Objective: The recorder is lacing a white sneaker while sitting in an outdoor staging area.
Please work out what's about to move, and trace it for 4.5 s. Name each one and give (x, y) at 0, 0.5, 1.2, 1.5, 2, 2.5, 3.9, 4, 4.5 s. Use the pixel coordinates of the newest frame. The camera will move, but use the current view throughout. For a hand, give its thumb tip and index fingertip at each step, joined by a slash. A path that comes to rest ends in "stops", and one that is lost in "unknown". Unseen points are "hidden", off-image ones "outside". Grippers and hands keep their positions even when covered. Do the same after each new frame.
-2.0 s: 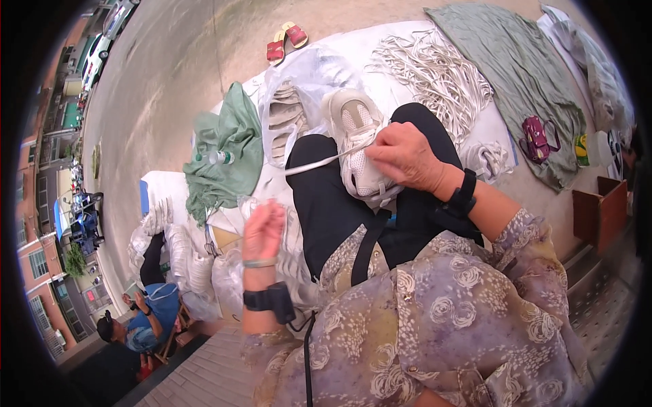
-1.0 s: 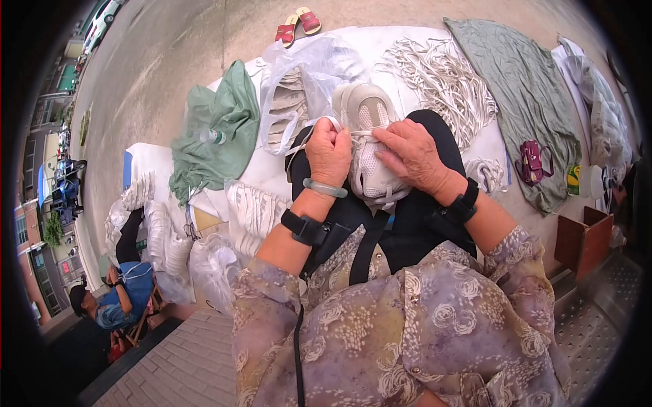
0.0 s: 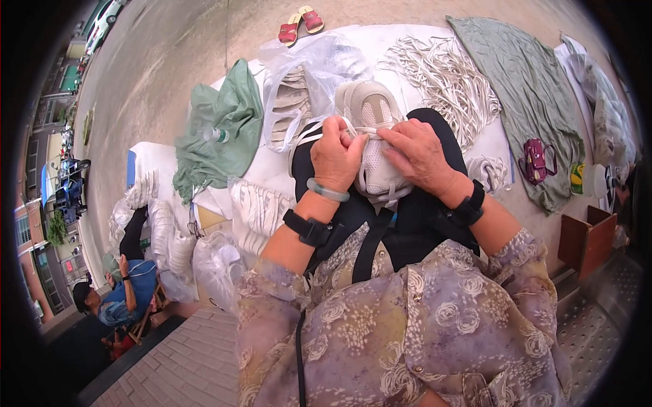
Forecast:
white shoelace: (361, 130) (362, 132) (363, 137) (364, 135) (360, 135) (382, 133) (380, 128) (388, 133) (374, 134)
left hand: (362, 137)/(346, 129) (364, 161)/(357, 134) (357, 157)/(357, 149) (356, 151)/(363, 137) (360, 147)/(368, 135) (357, 159)/(356, 143) (361, 130)/(359, 127) (375, 135)/(374, 131) (353, 164)/(358, 155)
right hand: (392, 153)/(383, 134) (376, 151)/(377, 146) (368, 152)/(376, 150) (370, 149)/(376, 146) (376, 149)/(375, 148) (536, 222)/(540, 224) (387, 168)/(393, 150) (390, 166)/(398, 151) (399, 160)/(404, 158)

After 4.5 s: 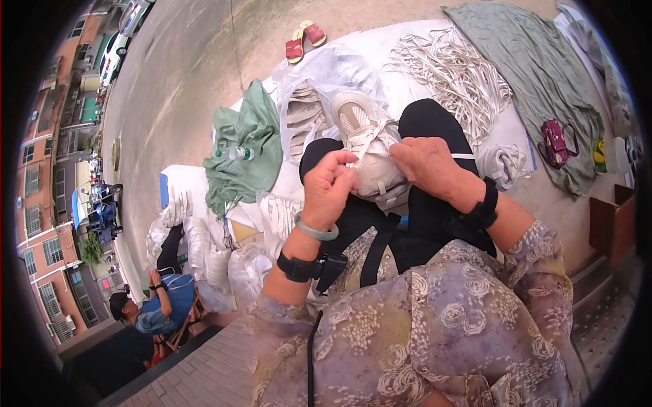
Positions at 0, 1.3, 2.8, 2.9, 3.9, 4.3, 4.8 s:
white sneaker: (369, 149) (369, 150) (376, 148) (380, 146) (382, 146) (365, 151) (375, 149)
white shoelace: (369, 139) (369, 145) (377, 133) (379, 131) (383, 133) (353, 143) (372, 141)
left hand: (352, 170)/(357, 161) (352, 150)/(348, 138) (376, 147)/(375, 141) (378, 147)/(378, 141) (372, 151)/(366, 140) (242, 288)/(239, 288) (317, 184)/(310, 176)
right hand: (400, 160)/(404, 158) (504, 183)/(498, 170) (400, 167)/(398, 137) (396, 165)/(394, 135) (403, 150)/(398, 137) (404, 159)/(400, 133) (397, 128)/(393, 114)

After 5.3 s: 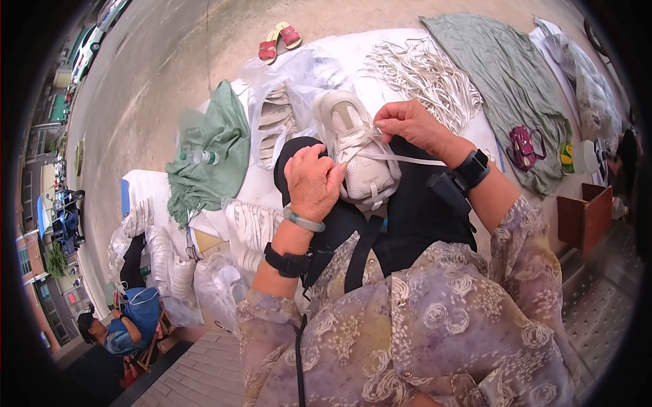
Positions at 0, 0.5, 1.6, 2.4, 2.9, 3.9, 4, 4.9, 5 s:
left hand: (342, 170)/(332, 170) (341, 192)/(332, 195) (272, 197)/(268, 211) (204, 245)/(203, 243) (200, 270)/(196, 277) (323, 164)/(327, 166) (325, 166)/(328, 166) (315, 166)/(316, 166) (321, 167)/(319, 165)
right hand: (379, 126)/(373, 127) (372, 154)/(370, 139) (418, 141)/(420, 140) (544, 126)/(540, 118) (524, 138)/(522, 140) (387, 130)/(386, 132) (387, 130)/(385, 132) (384, 139)/(391, 138) (383, 145)/(390, 144)

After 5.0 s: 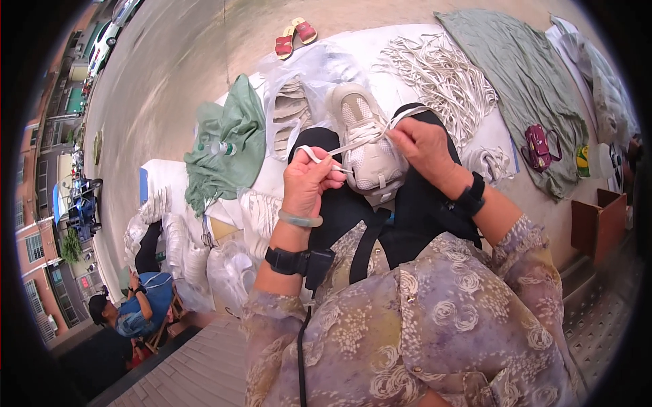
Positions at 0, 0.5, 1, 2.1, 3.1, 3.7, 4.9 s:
white shoelace: (366, 135) (362, 139) (348, 136) (351, 134) (351, 134) (350, 138) (377, 131)
left hand: (327, 157)/(326, 155) (340, 157)/(343, 162) (339, 141)/(341, 152) (349, 142)/(344, 150) (355, 144)/(344, 149) (349, 156)/(345, 152) (353, 153)/(351, 144)
right hand: (388, 137)/(396, 137) (359, 170)/(369, 170) (370, 155)/(363, 139) (372, 156)/(363, 134) (373, 152)/(362, 133) (359, 152)/(362, 149) (533, 168)/(536, 171)

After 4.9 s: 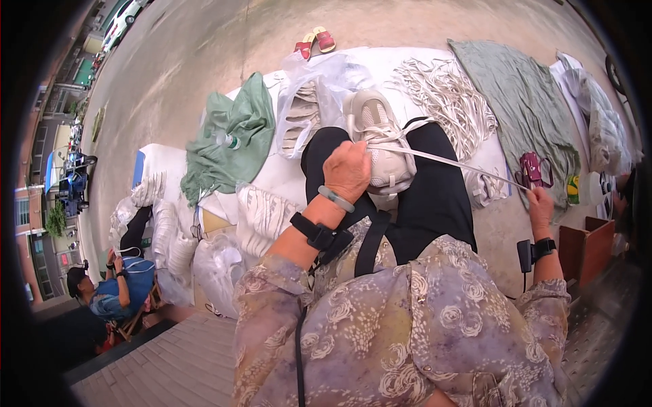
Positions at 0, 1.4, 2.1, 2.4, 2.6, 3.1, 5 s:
white shoelace: (384, 141) (377, 142) (378, 139) (382, 135) (386, 136) (398, 146) (381, 141)
left hand: (367, 153)/(366, 145) (354, 155)/(355, 143) (361, 157)/(364, 143) (378, 152)/(380, 140) (384, 149)/(382, 142) (389, 145)/(386, 138) (373, 168)/(366, 165)
right hand: (527, 189)/(530, 192) (496, 179)/(496, 175) (393, 172)/(392, 139) (391, 165)/(394, 133) (396, 156)/(398, 137) (401, 150)/(399, 146) (397, 143)/(403, 144)

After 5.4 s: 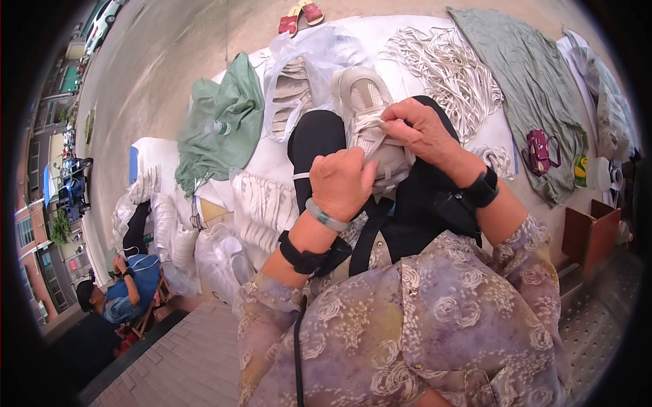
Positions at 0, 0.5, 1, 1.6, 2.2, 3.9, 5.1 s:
left hand: (371, 164)/(359, 164) (368, 165)/(359, 166) (375, 166)/(369, 162) (374, 163)/(371, 162) (356, 133)/(354, 128) (303, 192)/(296, 199) (352, 115)/(355, 107)
right hand: (388, 126)/(388, 127) (393, 141)/(396, 135) (403, 137)/(402, 134) (405, 121)/(403, 113) (402, 143)/(401, 136) (400, 131)/(402, 130) (376, 146)/(381, 153)

